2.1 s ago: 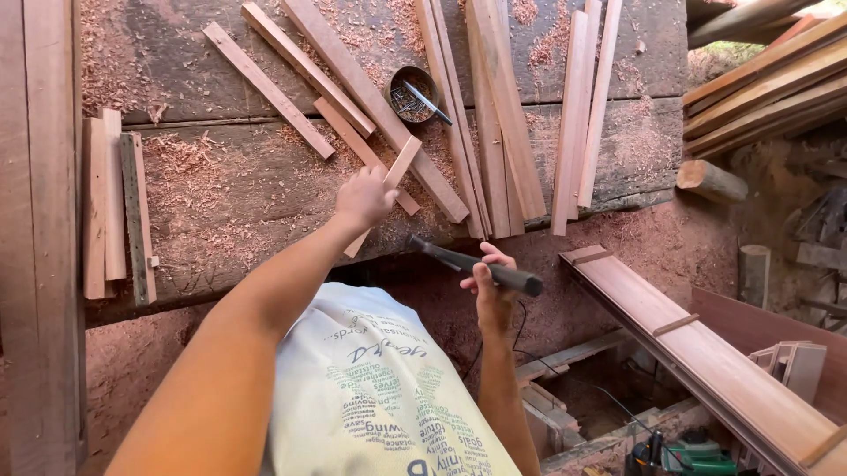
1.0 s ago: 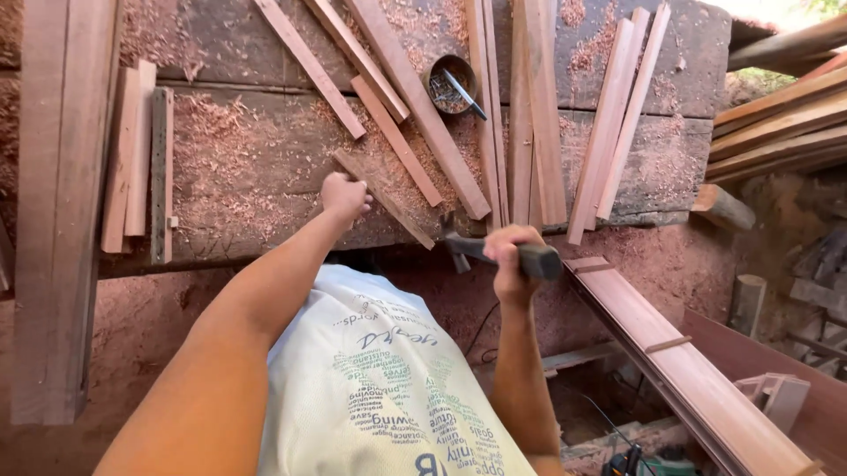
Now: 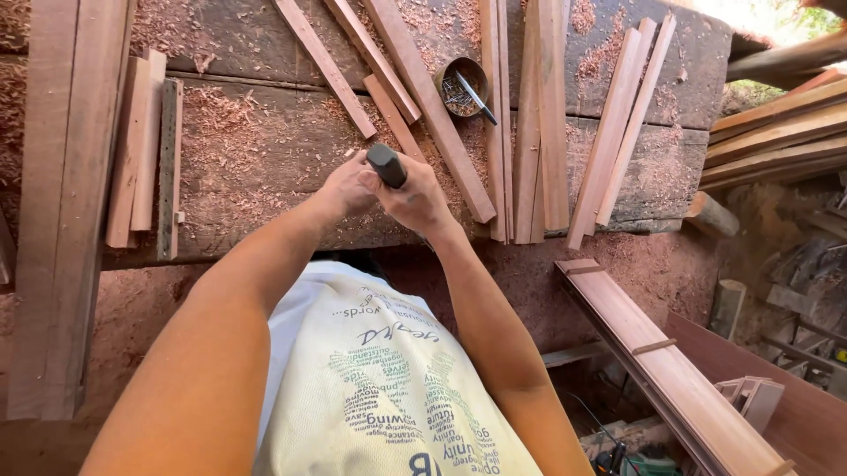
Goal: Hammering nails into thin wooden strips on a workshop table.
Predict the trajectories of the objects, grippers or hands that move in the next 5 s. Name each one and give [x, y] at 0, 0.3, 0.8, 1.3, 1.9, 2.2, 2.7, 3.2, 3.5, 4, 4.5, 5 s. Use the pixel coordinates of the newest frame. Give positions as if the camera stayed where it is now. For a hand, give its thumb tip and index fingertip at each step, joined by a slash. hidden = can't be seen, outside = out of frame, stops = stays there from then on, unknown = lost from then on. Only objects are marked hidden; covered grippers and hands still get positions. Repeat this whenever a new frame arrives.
claw hammer with dark handle: [388, 169] [406, 198] [356, 208] [438, 246] [532, 306] [538, 316] [565, 346] [541, 288] [554, 285] [542, 292] [544, 309] [540, 303]
short pale wooden strip: hidden hidden hidden [386, 222] [369, 218] [385, 216] [385, 216] [385, 216] [393, 202] [429, 170] [389, 183] [394, 198]
left hand: [374, 195]/[384, 189] [373, 202]/[384, 199] [377, 171]/[374, 151] [376, 164]/[364, 158] [359, 155]/[346, 143] [432, 210]/[459, 199] [421, 261]/[421, 254] [473, 136]/[474, 118] [428, 205]/[432, 204] [445, 176]/[439, 171] [381, 173]/[378, 180] [397, 187]/[385, 174]
right hand: [360, 178]/[371, 172] [373, 208]/[387, 203] [331, 217]/[336, 200] [399, 313]/[412, 303] [681, 429]/[615, 403] [653, 416]/[598, 385] [629, 431]/[574, 401] [565, 329]/[529, 323] [599, 334]/[566, 329] [610, 344]/[576, 334] [600, 359]/[568, 346] [585, 341]/[561, 323]

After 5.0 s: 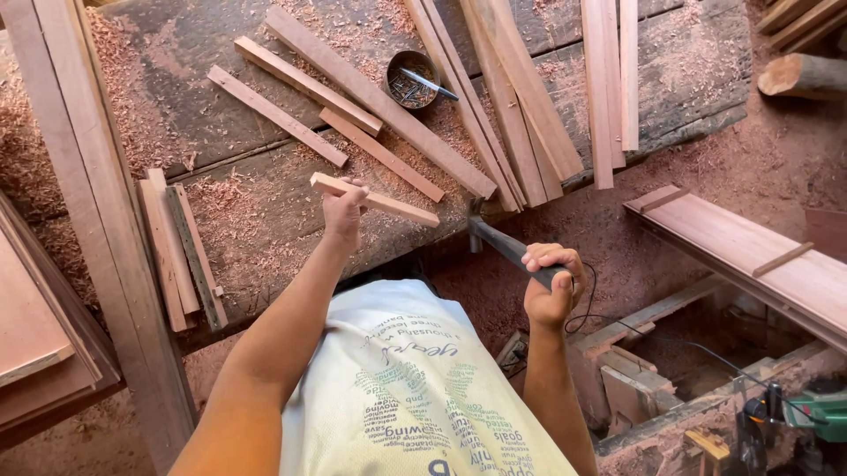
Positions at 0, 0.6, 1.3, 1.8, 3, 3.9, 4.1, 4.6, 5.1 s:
claw hammer with dark handle: [511, 250] [481, 231] [346, 180] [326, 193] [430, 219] [506, 269] [515, 245] [499, 235] [504, 228]
short pale wooden strip: [375, 200] [359, 194] [349, 194] [336, 204] [339, 203] [346, 217] [346, 217] [346, 217] [262, 197]
left hand: [366, 189]/[354, 181] [314, 151]/[320, 160] [315, 161]/[290, 152] [330, 157]/[316, 144] [322, 156]/[307, 125] [418, 254]/[423, 253] [396, 165]/[395, 168] [407, 196]/[407, 183] [267, 202]/[264, 210]
right hand: [568, 274]/[545, 263] [524, 244]/[495, 228] [324, 180]/[342, 197] [302, 201]/[317, 209] [558, 252]/[525, 258] [516, 312]/[517, 319] [578, 254]/[567, 267] [539, 253]/[537, 255] [569, 227]/[561, 234]

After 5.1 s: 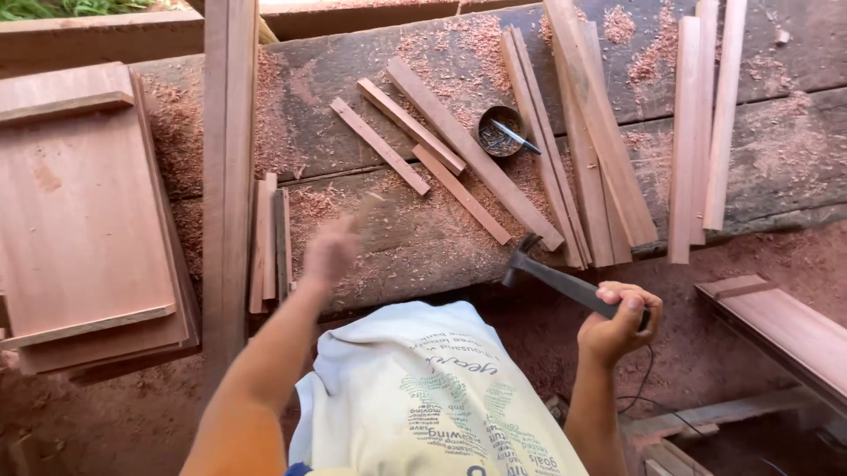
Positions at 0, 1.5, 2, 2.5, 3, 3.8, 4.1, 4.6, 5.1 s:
claw hammer with dark handle: [569, 286] [573, 325] [527, 316] [541, 269] [545, 274] [530, 273] [524, 292] [529, 257] [490, 258]
short pale wooden strip: [355, 222] [278, 236] stops
short reddish wooden strip: [462, 193] [477, 214] [483, 225] [481, 229] [480, 229] [478, 229] [456, 231] [436, 245] [435, 255]
left hand: [354, 228]/[349, 234] [470, 220]/[470, 224] [486, 244]/[470, 236] [463, 245]/[465, 240] [462, 245]/[464, 240] [461, 244]/[462, 239] [439, 242]/[442, 237] [416, 249]/[432, 240] [416, 258]/[427, 252]
right hand: [636, 295]/[627, 301] [631, 379]/[614, 356] [524, 325]/[517, 326] [536, 285]/[530, 284] [535, 296]/[528, 293] [527, 290]/[520, 301] [519, 332]/[531, 299] [522, 315]/[532, 252] [495, 233]/[496, 242]

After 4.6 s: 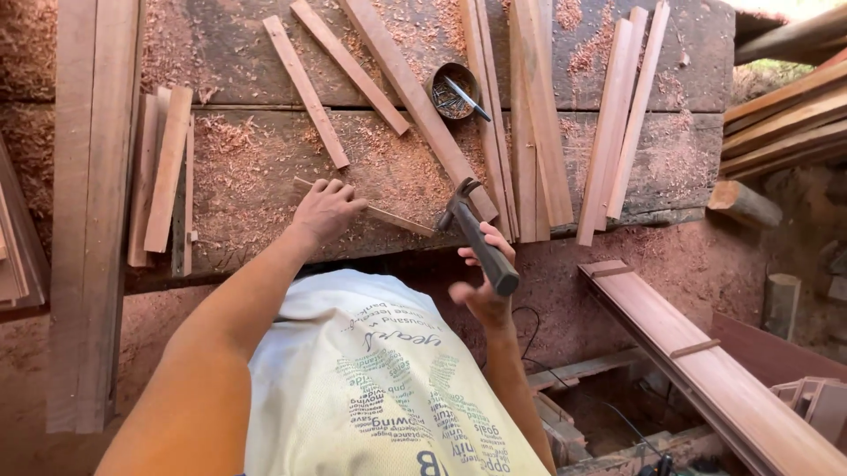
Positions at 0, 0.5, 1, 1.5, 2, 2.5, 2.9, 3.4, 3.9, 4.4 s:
claw hammer with dark handle: [479, 241] [439, 238] [326, 186] [331, 225] [352, 254] [440, 275] [538, 311] [519, 323] [505, 286] [530, 278]
short reddish wooden strip: [367, 209] [363, 220] [361, 220] [359, 220] [357, 220] [364, 213] [369, 203] [369, 212] [369, 212] [384, 204]
left hand: [345, 211]/[363, 203] [342, 221]/[356, 216] [354, 209]/[363, 196] [340, 174]/[325, 155] [337, 175]/[325, 141] [335, 166]/[329, 133] [333, 154]/[329, 126] [420, 266]/[435, 265] [452, 153]/[454, 150] [392, 237]/[401, 203]
right hand: [467, 301]/[480, 235] [449, 212]/[447, 221] [300, 201]/[305, 184] [296, 235]/[313, 237] [295, 287]/[308, 285] [507, 355]/[506, 350] [738, 431]/[645, 398] [633, 420]/[578, 385] [528, 323]/[507, 322] [587, 310]/[562, 308]

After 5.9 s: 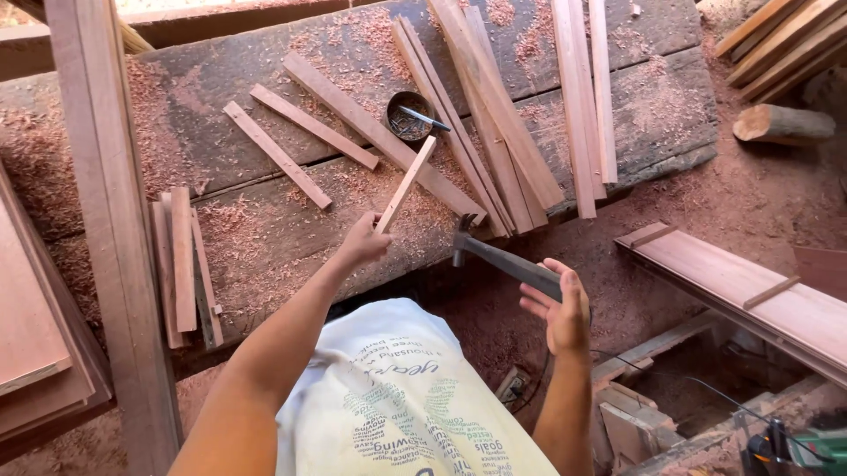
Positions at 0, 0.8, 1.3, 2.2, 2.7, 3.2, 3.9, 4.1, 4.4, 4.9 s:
claw hammer with dark handle: [512, 266] [511, 280] [512, 292] [464, 325] [464, 274] [457, 244] [468, 248] [481, 255] [471, 253] [446, 255]
short reddish wooden strip: [402, 189] [382, 206] [401, 173] [389, 206] [393, 210] [390, 208] [396, 212] [400, 206] [425, 206] [407, 226]
left hand: [392, 234]/[386, 224] [382, 147]/[385, 145] [412, 169]/[401, 156] [382, 230]/[378, 219] [387, 229]/[383, 224] [384, 225]/[380, 224] [402, 231]/[398, 242] [395, 221]/[395, 232] [420, 240]/[426, 227] [422, 256]/[425, 229]
right hand: [570, 272]/[543, 267] [582, 300]/[556, 288] [579, 329]/[554, 320] [465, 327]/[458, 326] [457, 303]/[460, 304] [447, 271]/[445, 266] [455, 275]/[455, 267] [466, 283]/[466, 278] [443, 284]/[453, 267] [435, 292]/[443, 276]

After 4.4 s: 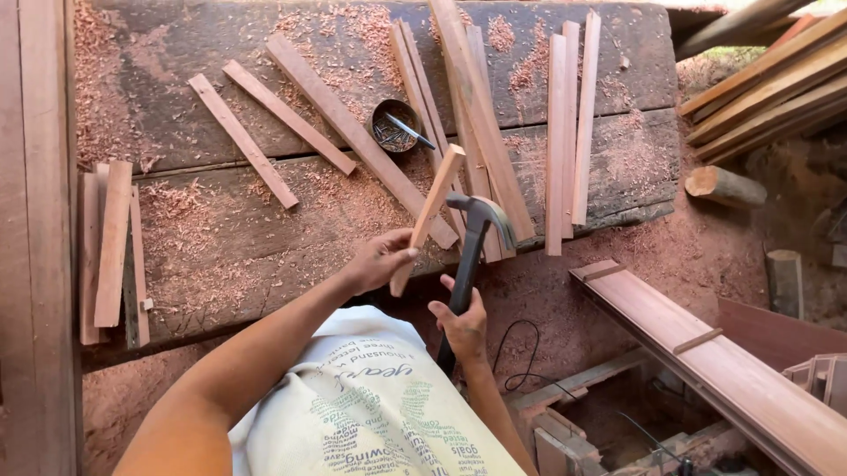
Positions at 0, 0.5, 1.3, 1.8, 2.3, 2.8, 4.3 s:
claw hammer with dark handle: [466, 271] [439, 269] [453, 268] [446, 270] [431, 262] [441, 264] [449, 278]
short reddish wooden strip: [427, 219] [410, 241] [389, 193] [390, 192] [391, 194] [388, 197] [372, 126]
left hand: [416, 252]/[423, 238] [419, 271]/[425, 243] [384, 169]/[390, 189] [382, 172]/[387, 189] [373, 170]/[379, 190] [367, 169]/[376, 186] [365, 171]/[367, 193]
right hand: [434, 299]/[445, 282] [423, 306]/[433, 290] [451, 298]/[444, 297] [445, 305]/[444, 292] [438, 297]/[438, 287] [441, 296]/[438, 293] [445, 305]/[444, 299]

